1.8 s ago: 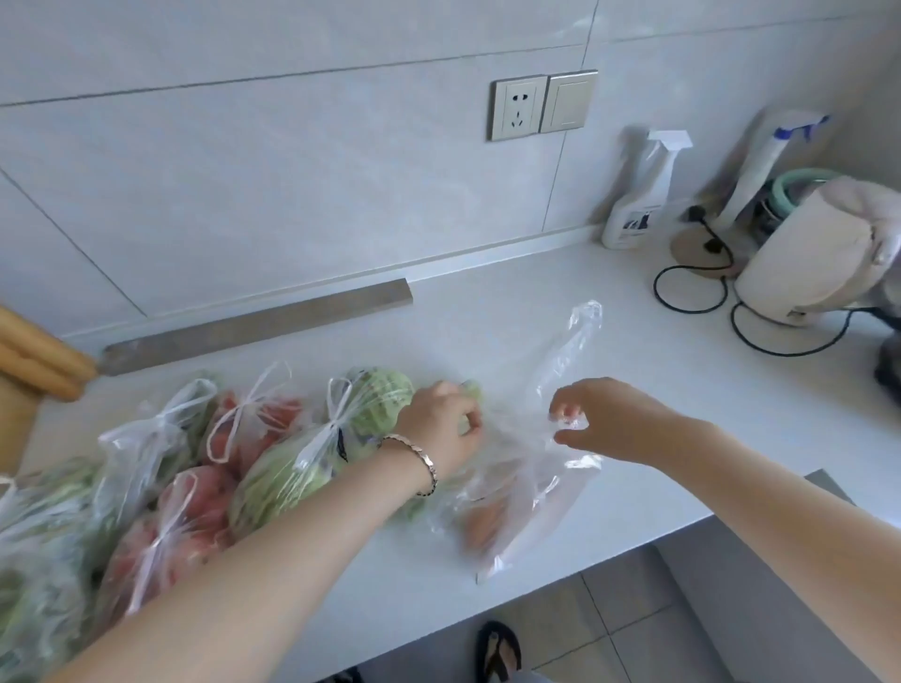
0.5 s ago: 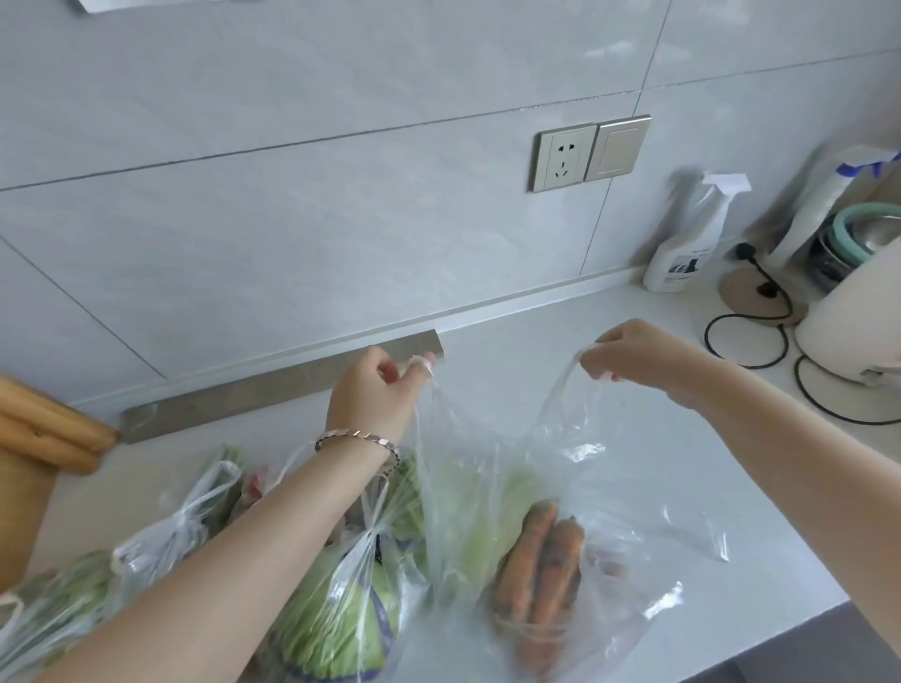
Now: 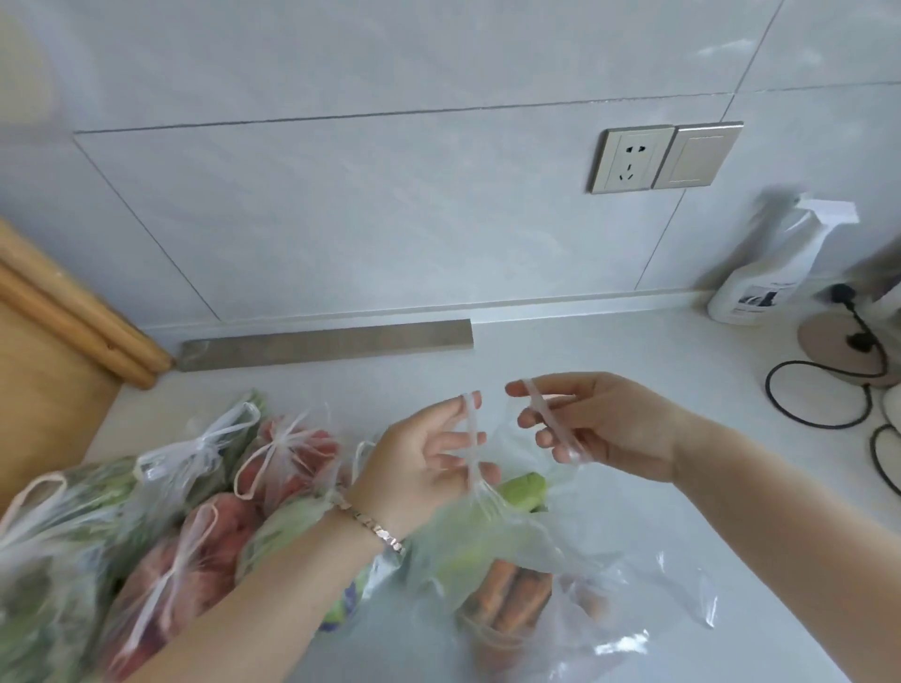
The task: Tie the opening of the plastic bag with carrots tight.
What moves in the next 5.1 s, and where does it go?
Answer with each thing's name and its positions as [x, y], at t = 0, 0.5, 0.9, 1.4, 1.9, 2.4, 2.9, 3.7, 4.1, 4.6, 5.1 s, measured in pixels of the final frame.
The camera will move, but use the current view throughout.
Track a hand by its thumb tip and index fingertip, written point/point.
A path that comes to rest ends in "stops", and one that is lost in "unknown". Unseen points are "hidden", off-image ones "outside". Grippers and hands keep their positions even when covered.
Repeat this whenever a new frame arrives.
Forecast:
plastic bag of carrots: [535, 608] [535, 608] [535, 608] [535, 608] [535, 608] [535, 608] [535, 608] [535, 608] [535, 608] [535, 608] [554, 609]
plastic bag of pale green gourds: [479, 532] [496, 549] [487, 539] [472, 545] [475, 526] [470, 543] [478, 550] [519, 533] [475, 537] [568, 554] [522, 549]
left hand: [524, 479]/[492, 395] [523, 485]/[473, 500] [496, 487]/[480, 494] [491, 465]/[480, 489] [425, 514]/[398, 536] [492, 466]/[488, 416] [488, 476]/[474, 492] [505, 537]/[476, 545] [437, 498]/[409, 525] [556, 500]/[546, 484] [557, 521]/[570, 517]
right hand: [536, 428]/[503, 411] [524, 465]/[567, 456] [517, 444]/[549, 446] [498, 443]/[530, 422] [521, 446]/[543, 444] [488, 479]/[465, 466] [541, 470]/[566, 480] [518, 439]/[561, 446] [514, 429]/[538, 448] [593, 554]/[617, 545] [678, 547]/[700, 568]

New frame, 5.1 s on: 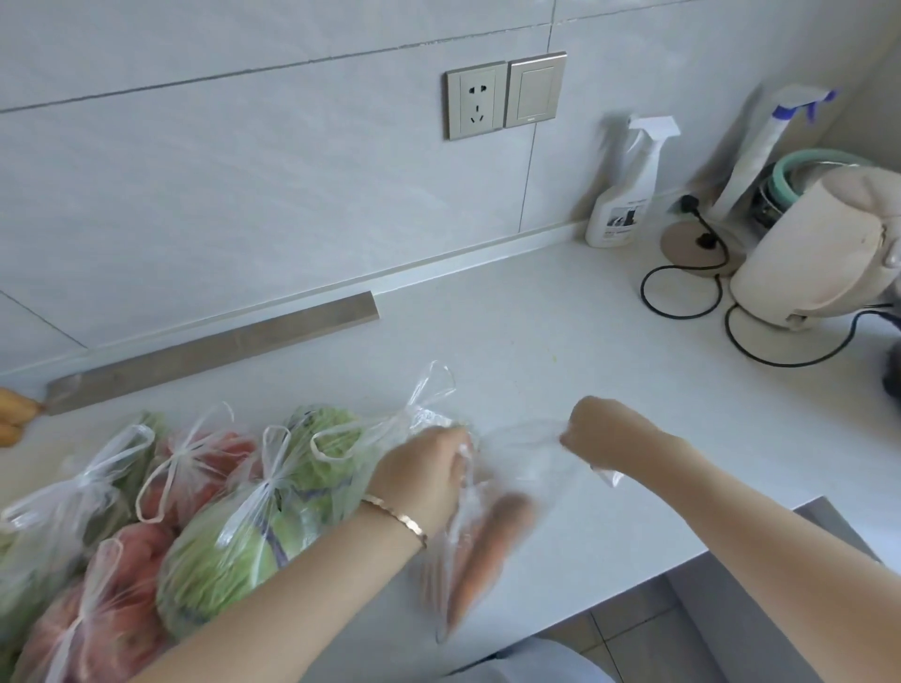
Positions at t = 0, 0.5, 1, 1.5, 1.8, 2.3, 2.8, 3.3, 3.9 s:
plastic bag of carrots: [490, 528] [469, 518] [467, 521] [461, 533] [464, 540] [487, 537] [492, 532] [470, 526] [474, 529]
left hand: [459, 439]/[472, 434] [377, 406]/[359, 418] [405, 412]/[415, 415] [453, 450]/[466, 400] [477, 459]/[478, 441] [458, 495]/[430, 529] [483, 479]/[463, 497] [407, 449]/[411, 467] [492, 461]/[490, 425]
right hand: [572, 436]/[587, 445] [511, 357]/[504, 349] [530, 373]/[540, 392] [460, 449]/[443, 455] [471, 458]/[497, 438] [486, 436]/[515, 433] [465, 445]/[508, 423] [497, 399]/[532, 407] [466, 465]/[476, 462]

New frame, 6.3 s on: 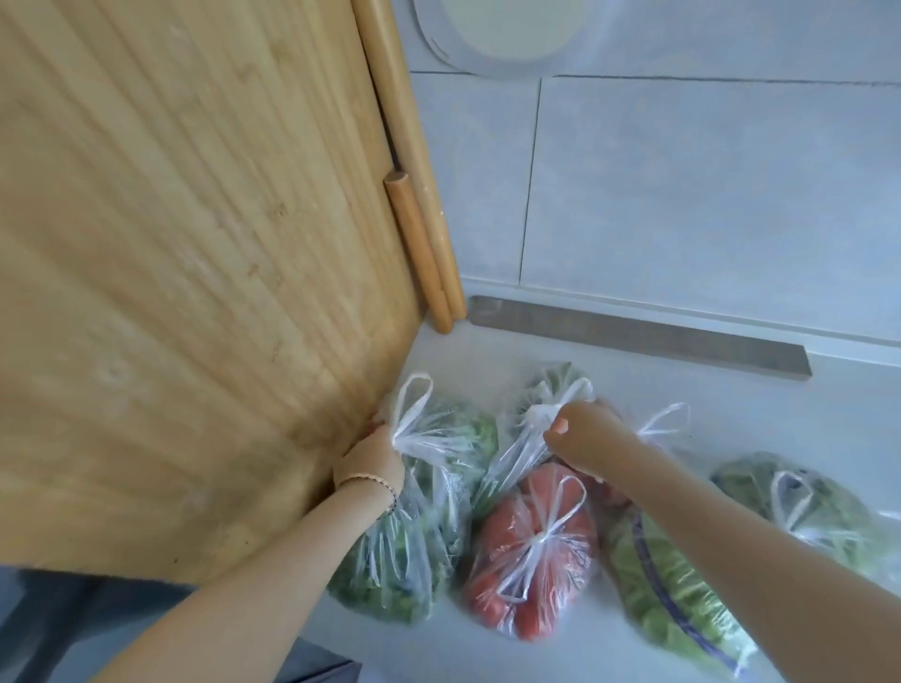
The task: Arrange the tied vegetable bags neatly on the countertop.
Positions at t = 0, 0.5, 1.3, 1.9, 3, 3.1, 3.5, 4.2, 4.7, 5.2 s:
plastic bag of cabbages: [746, 556] [746, 556] [746, 556] [746, 556] [746, 556] [746, 556] [746, 556] [746, 556] [718, 562] [758, 525]
small plastic bag of tomatoes: [619, 486] [619, 486] [619, 486] [619, 486] [665, 404] [672, 385] [597, 333] stops
large plastic bag of tomatoes: [532, 552] [532, 552] [532, 552] [532, 552] [605, 473] [613, 456] [608, 438] [588, 439] [603, 445] [604, 451]
slim plastic bag of dark green vegetables: [528, 439] [519, 435] [528, 340] [537, 367] stops
plastic bag of leafy greens: [411, 510] [442, 379] [449, 380] [433, 385] stops
left hand: [387, 446]/[389, 427] [415, 325]/[419, 333] [429, 320]/[431, 318] [523, 395]/[510, 373] [611, 428]/[600, 436] [617, 416]/[607, 422] [607, 401]/[597, 404] [599, 412]/[580, 418] [610, 439]/[604, 435] [620, 424]/[626, 428]
right hand: [575, 437]/[553, 442] [536, 399]/[564, 403] [548, 316]/[543, 321] [623, 372]/[644, 368] [691, 362]/[700, 377] [685, 332]/[691, 347] [628, 310]/[634, 316] [733, 384]/[713, 390] [738, 512]/[778, 549] [834, 451]/[814, 482]

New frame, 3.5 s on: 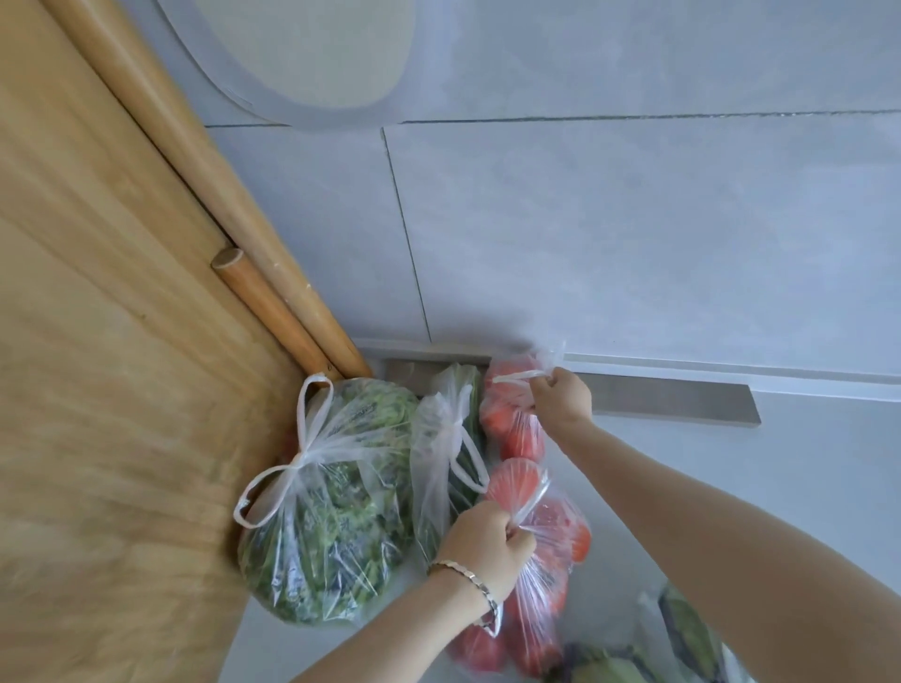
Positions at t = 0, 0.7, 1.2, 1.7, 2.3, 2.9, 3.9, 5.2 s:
plastic bag of pale green gourds: outside outside outside outside outside outside outside [820, 524]
plastic bag of cabbages: [655, 655] [655, 655] outside outside [637, 497] [618, 483] [586, 467] [586, 467]
large plastic bag of tomatoes: [528, 566] [510, 535] [521, 545] [522, 560] [506, 545] [499, 552] [479, 539] [479, 539]
left hand: [519, 525]/[503, 542] [517, 525]/[499, 528] [525, 582]/[518, 576] [531, 571]/[539, 578] [535, 585]/[545, 496] [570, 542]/[568, 488] outside [778, 443]/[801, 436]
right hand: [543, 382]/[548, 396] [665, 492]/[644, 493] [686, 673]/outside [792, 611]/[772, 668] [655, 410]/[655, 449] [665, 485]/[666, 476] outside [826, 464]/[823, 455]

